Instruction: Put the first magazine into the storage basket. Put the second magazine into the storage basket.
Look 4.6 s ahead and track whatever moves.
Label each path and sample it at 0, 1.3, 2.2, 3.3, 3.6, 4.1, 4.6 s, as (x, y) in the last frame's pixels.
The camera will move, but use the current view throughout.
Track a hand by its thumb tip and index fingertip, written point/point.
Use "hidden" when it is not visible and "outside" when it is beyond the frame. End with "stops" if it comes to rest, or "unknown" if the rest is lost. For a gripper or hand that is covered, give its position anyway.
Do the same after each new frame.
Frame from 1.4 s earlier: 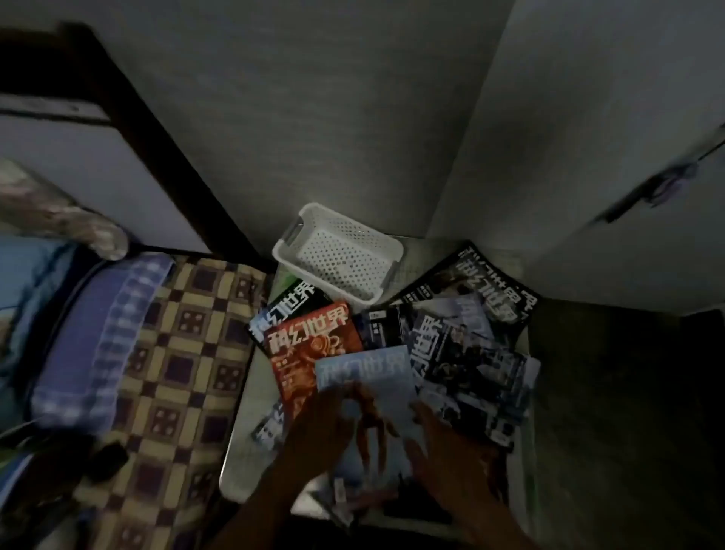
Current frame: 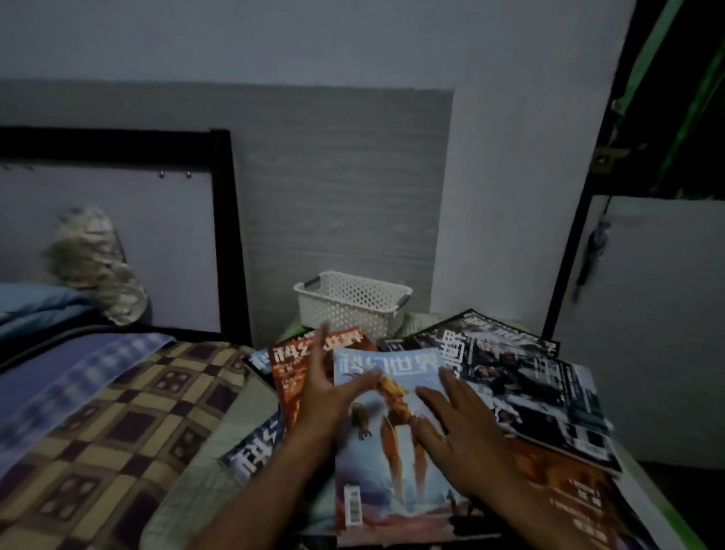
light blue magazine with orange robot: (404, 438) (366, 261) (367, 250) (367, 250) (367, 250) (367, 250) hidden
purple magazine with eye-shaped spacecraft: (532, 397) hidden (517, 403) (422, 293) (403, 293) (369, 207) (362, 260)
left hand: (384, 379)/(342, 329) (335, 249)/(333, 243) (448, 383)/(441, 334) (413, 283)/(414, 258) (353, 283)/(359, 273) (327, 208)/(328, 204) (324, 258)/(321, 248)
right hand: (415, 415)/(419, 381) (392, 267)/(388, 270) (497, 362)/(513, 355) (438, 275)/(435, 263) (431, 281)/(427, 271) (401, 204)/(397, 199) (399, 257)/(401, 250)

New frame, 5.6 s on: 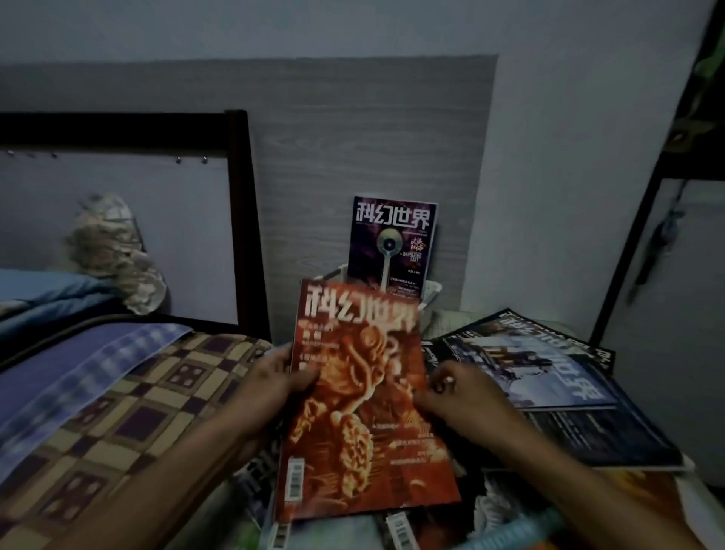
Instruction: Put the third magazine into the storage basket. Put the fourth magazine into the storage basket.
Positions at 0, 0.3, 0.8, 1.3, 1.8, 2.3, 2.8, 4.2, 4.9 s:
red-orange magazine with ornate creature: (362, 400) (377, 302) (390, 217) (393, 251) (388, 253) (388, 253) (388, 253) hidden hidden
lavender magazine with industrial tower: (527, 369) (527, 369) (527, 369) (527, 369) (527, 369) (501, 353) (502, 429) (387, 254) (396, 252)
magazine with orange desert and planet: (589, 433) (589, 433) (589, 433) (589, 433) (589, 433) (589, 433) (589, 433) (589, 433) (558, 409)
left hand: (319, 365)/(327, 349) (317, 295)/(326, 270) (324, 227)/(326, 212) (352, 254)/(355, 249) (355, 273)/(361, 268) (398, 407)/(402, 390) (420, 418)/(412, 386) (344, 262)/(336, 255) (448, 390)/(471, 353)
right hand: (410, 395)/(423, 387) (434, 312)/(426, 301) (437, 216)/(437, 214) (422, 255)/(422, 260) (447, 298)/(440, 296) (478, 419)/(472, 378) (518, 485)/(484, 455) (430, 258)/(432, 254) (553, 521)/(513, 414)

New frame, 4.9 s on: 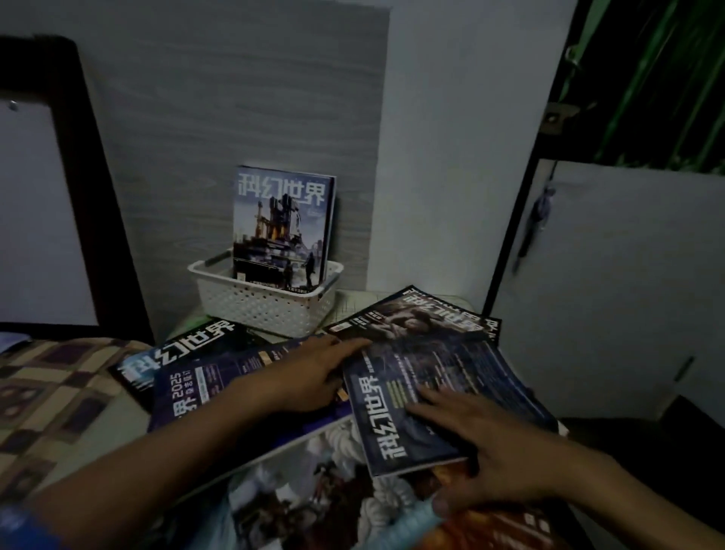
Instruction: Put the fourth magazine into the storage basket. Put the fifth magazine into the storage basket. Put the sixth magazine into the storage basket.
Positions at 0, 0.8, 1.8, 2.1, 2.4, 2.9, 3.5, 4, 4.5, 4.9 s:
magazine with orange desert and planet: (444, 395) (400, 335) (287, 182) (273, 216) (276, 231) (264, 236) stops
brown-gold magazine with dark spaceship: (232, 386) (232, 386) (232, 386) (232, 386) (232, 386) (232, 386) (238, 464) (236, 529) (283, 281) (286, 294)
left hand: (344, 381)/(368, 338) (311, 237)/(307, 219) (219, 193)/(228, 184) (222, 222)/(225, 216) (232, 241)/(232, 234) (267, 343)/(270, 331) (237, 419)/(241, 383) (208, 435)/(243, 388) (209, 269)/(214, 258) (222, 314)/(231, 300)
right hand: (439, 511)/(404, 403) (444, 367)/(425, 349) (326, 189)/(327, 181) (309, 222)/(313, 220) (312, 230)/(319, 231) (291, 346)/(293, 330) outside/(261, 431) outside/(260, 548) (384, 247)/(361, 267) (358, 285)/(352, 293)

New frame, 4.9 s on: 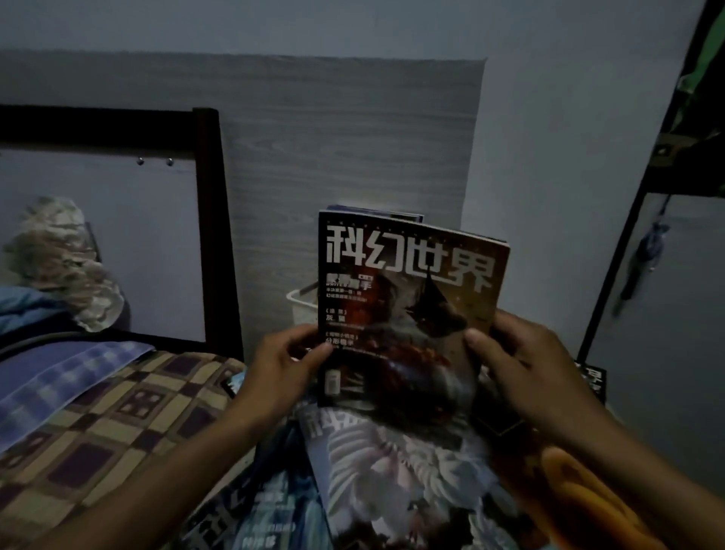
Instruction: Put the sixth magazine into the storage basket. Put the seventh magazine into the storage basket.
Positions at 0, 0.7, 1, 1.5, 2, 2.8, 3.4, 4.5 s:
brown-gold magazine with dark spaceship: (406, 327) (370, 258) (369, 267) (369, 267) (369, 267) (369, 267) hidden hidden
lilac magazine with white spiral shells: (408, 488) (408, 488) (408, 488) (408, 488) (395, 516) (374, 338) (367, 243) (376, 268)
dark sepia magazine with pale figure: (477, 376) (477, 376) (477, 376) (477, 376) (477, 376) (477, 376) (477, 376) (506, 368)
left hand: (329, 340)/(341, 328) (328, 269)/(327, 267) (334, 279)/(320, 275) (325, 408)/(283, 436) (351, 444)/(356, 411) (300, 368)/(307, 345) (315, 260)/(318, 246) (395, 371)/(401, 370)
right hand: (466, 321)/(458, 329) (413, 262)/(409, 260) (425, 278)/(421, 268) (432, 430)/(443, 422) (448, 470)/(456, 447) (440, 356)/(431, 360) (408, 257)/(407, 259) (503, 412)/(492, 395)

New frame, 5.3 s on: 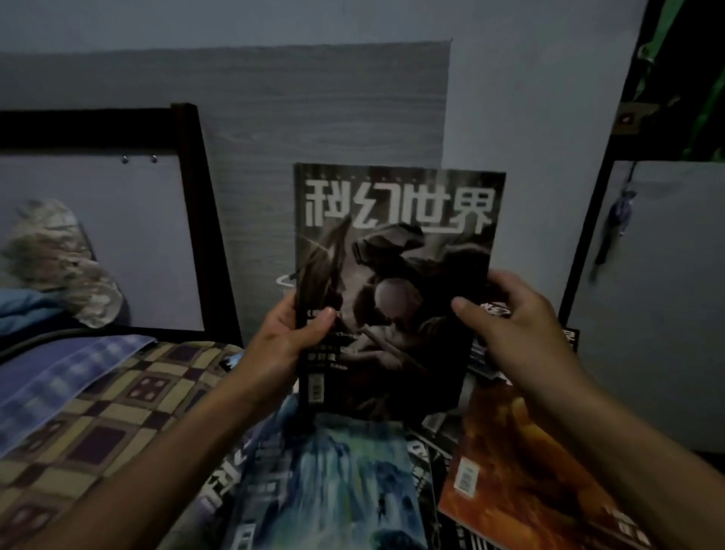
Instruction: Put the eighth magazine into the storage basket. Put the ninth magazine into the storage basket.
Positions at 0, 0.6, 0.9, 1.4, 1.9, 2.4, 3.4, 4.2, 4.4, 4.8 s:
dark sepia magazine with pale figure: (391, 293) (349, 248) (336, 200) (350, 252) (343, 249) (343, 249) (343, 249) hidden hidden hidden
teal magazine with icy cliffs: (328, 482) (328, 482) (328, 482) (328, 482) (328, 482) (345, 468) (358, 315) (356, 244) (354, 249) (351, 249)
left hand: (331, 314)/(340, 286) (292, 271)/(285, 250) (295, 223)/(291, 216) (309, 274)/(299, 260) (291, 375)/(285, 366) (287, 419)/(284, 392) (284, 350)/(277, 333) (313, 258)/(307, 253) (314, 267)/(310, 263) (309, 276)/(306, 274)
right hand: (451, 295)/(458, 269) (405, 244)/(411, 242) (380, 214)/(380, 213) (389, 265)/(400, 255) (387, 401)/(396, 394) (368, 472)/(375, 431) (403, 326)/(409, 328) (388, 257)/(387, 257) (386, 265)/(388, 269) (395, 267)/(400, 277)

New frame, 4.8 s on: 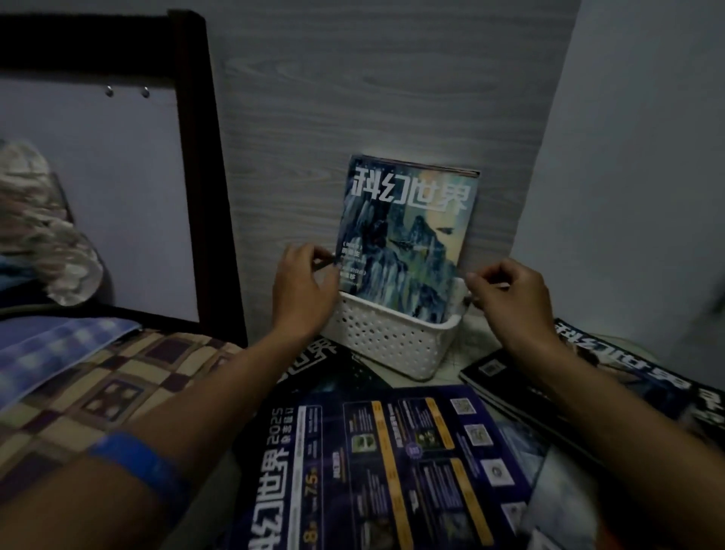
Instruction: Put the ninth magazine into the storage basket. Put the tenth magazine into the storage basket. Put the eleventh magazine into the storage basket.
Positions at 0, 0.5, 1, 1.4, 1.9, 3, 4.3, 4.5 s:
dark red magazine with black figure: (379, 471) (364, 448) (360, 451) (415, 321) (413, 302) (397, 245) (407, 257) (407, 257)
left hand: (338, 273)/(334, 269) (345, 454)/(320, 403) (299, 412)/(326, 400) (267, 247)/(282, 232) (298, 309)/(312, 306) (337, 262)/(335, 258) (280, 503)/(283, 439) (293, 434)/(285, 355)
right hand: (468, 274)/(473, 289) outside/(409, 511) outside/(402, 532) (551, 385)/(558, 393) (504, 319)/(509, 294) (445, 277)/(443, 281) outside outside/(420, 537)

